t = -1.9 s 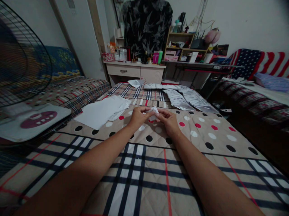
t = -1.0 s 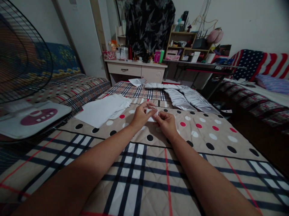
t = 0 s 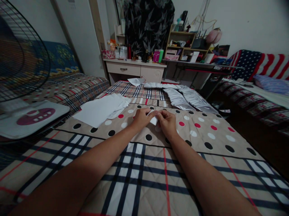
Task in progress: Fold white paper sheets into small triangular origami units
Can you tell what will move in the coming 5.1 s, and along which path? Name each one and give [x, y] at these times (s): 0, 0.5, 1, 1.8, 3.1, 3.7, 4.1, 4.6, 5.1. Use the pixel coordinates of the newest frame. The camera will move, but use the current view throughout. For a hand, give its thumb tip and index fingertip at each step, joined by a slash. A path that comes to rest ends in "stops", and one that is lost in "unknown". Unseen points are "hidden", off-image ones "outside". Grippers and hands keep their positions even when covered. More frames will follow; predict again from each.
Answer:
small folded white paper origami unit: [154, 118] [154, 115] [157, 110] [153, 117] [156, 116] [154, 116] [153, 115] [152, 116] [151, 117]
left hand: [157, 111]/[150, 118] [154, 107]/[152, 116] [161, 114]/[155, 117] [154, 110]/[151, 116] [155, 114]/[155, 113] [150, 114]/[151, 114] [143, 112]/[148, 113] [151, 122]/[148, 118] [150, 122]/[149, 118]
right hand: [157, 111]/[156, 116] [156, 111]/[156, 114] [157, 111]/[161, 113] [155, 112]/[154, 113] [156, 115]/[154, 112] [159, 116]/[155, 114] [164, 115]/[160, 113] [161, 119]/[157, 117] [155, 120]/[154, 120]

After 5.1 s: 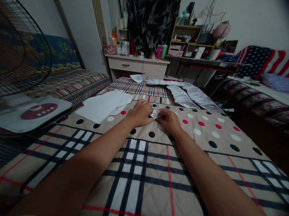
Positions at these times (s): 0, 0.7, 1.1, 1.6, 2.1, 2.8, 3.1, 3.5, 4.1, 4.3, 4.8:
small folded white paper origami unit: [154, 114] [157, 111] [157, 112] [157, 114] [158, 115] [158, 110] [156, 108] [157, 108] [156, 108] [157, 106] [158, 105]
left hand: [153, 119]/[152, 116] [154, 114]/[153, 107] [155, 115]/[155, 112] [158, 112]/[156, 113] [157, 113]/[155, 116] [154, 109]/[151, 105] [152, 101]/[149, 101] [160, 107]/[155, 115] [158, 108]/[155, 112] [158, 110]/[154, 106] [158, 109]/[155, 104]
right hand: [158, 118]/[157, 117] [159, 115]/[164, 116] [158, 115]/[162, 113] [158, 113]/[162, 114] [161, 108]/[162, 117] [165, 107]/[165, 110] [162, 109]/[163, 109] [158, 110]/[159, 111] [161, 108]/[163, 110] [162, 108]/[166, 111] [161, 109]/[163, 110]

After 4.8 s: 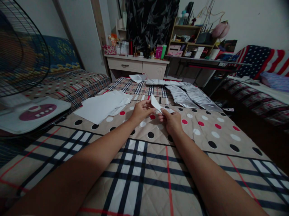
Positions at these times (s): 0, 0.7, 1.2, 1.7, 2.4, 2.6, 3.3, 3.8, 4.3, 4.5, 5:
small folded white paper origami unit: [157, 105] [153, 106] [155, 106] [156, 108] [153, 110] [153, 108] [157, 109] [161, 111] [188, 107] [187, 106] [185, 105]
left hand: [157, 109]/[154, 104] [153, 110]/[155, 105] [153, 108]/[156, 108] [157, 107]/[155, 109] [147, 99]/[146, 109] [147, 98]/[145, 106] [151, 108]/[153, 104] [157, 106]/[158, 109] [155, 104]/[158, 111] [155, 104]/[158, 112] [158, 112]/[159, 114]
right hand: [160, 109]/[162, 110] [156, 110]/[160, 112] [157, 110]/[161, 111] [158, 109]/[161, 113] [161, 108]/[160, 115] [161, 108]/[158, 110] [161, 111]/[162, 106] [165, 111]/[163, 109] [193, 107]/[192, 106] [191, 104]/[190, 104] [186, 107]/[185, 106]

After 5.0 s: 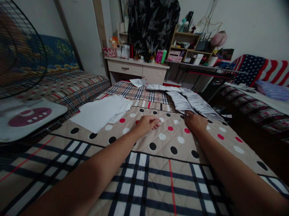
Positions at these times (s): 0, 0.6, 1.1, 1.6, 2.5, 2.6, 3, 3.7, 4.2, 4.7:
white paper sheet: [97, 115] [97, 115] [97, 115] [97, 115] [97, 115] [97, 115] [97, 115] [105, 112] [108, 110] [113, 108]
left hand: [159, 120]/[161, 123] [124, 108]/[118, 102] [120, 108]/[115, 106] [118, 109]/[119, 104] [116, 105]/[122, 104] [116, 105]/[121, 105] [116, 106]/[122, 103] [94, 101]/[95, 101] [99, 97]/[96, 99] [99, 93]/[99, 94]
right hand: [187, 115]/[186, 114] [162, 122]/[160, 120] [161, 122]/[159, 121] stops

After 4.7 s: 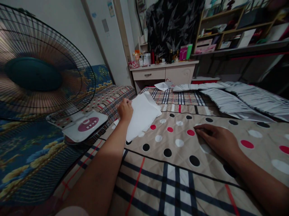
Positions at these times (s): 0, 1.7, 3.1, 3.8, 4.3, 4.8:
white paper sheet: [142, 115] [157, 142] [184, 140] [201, 106] [187, 134] [185, 130]
creased white paper sheet: hidden [202, 121] [196, 135] [191, 129] [186, 134] [184, 129]
left hand: [130, 102]/[130, 103] [161, 129]/[159, 124] [187, 124]/[182, 108] [184, 114]/[181, 109] [178, 124]/[178, 125] [179, 133]/[182, 132]
right hand: [198, 129]/[195, 128] [229, 121]/[225, 121] [223, 117]/[218, 119] [213, 123]/[216, 120] [202, 127]/[200, 124] [197, 133]/[196, 133]

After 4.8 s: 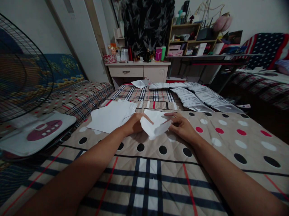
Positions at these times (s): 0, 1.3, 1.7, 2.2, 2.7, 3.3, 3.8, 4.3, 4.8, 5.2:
white paper sheet: [156, 124] [162, 111] [159, 108] [161, 111] [160, 109] [158, 120] [157, 117] stops
creased white paper sheet: [156, 124] [162, 111] [159, 110] [161, 112] [160, 107] [158, 120] [157, 117] stops
left hand: [151, 127]/[154, 126] [155, 117]/[152, 118] [153, 116]/[150, 115] [154, 115]/[152, 112] [153, 117]/[149, 111] [152, 118]/[150, 115] [151, 115]/[152, 114] [157, 122]/[155, 123] [154, 126]/[151, 113] [151, 120]/[150, 110]
right hand: [165, 125]/[164, 125] [172, 115]/[170, 114] [171, 115]/[171, 123] [166, 120]/[164, 121] [169, 119]/[173, 117] [177, 116]/[180, 110] [168, 122]/[164, 120] [165, 121]/[164, 124] [167, 123]/[170, 114] [174, 126]/[163, 116]

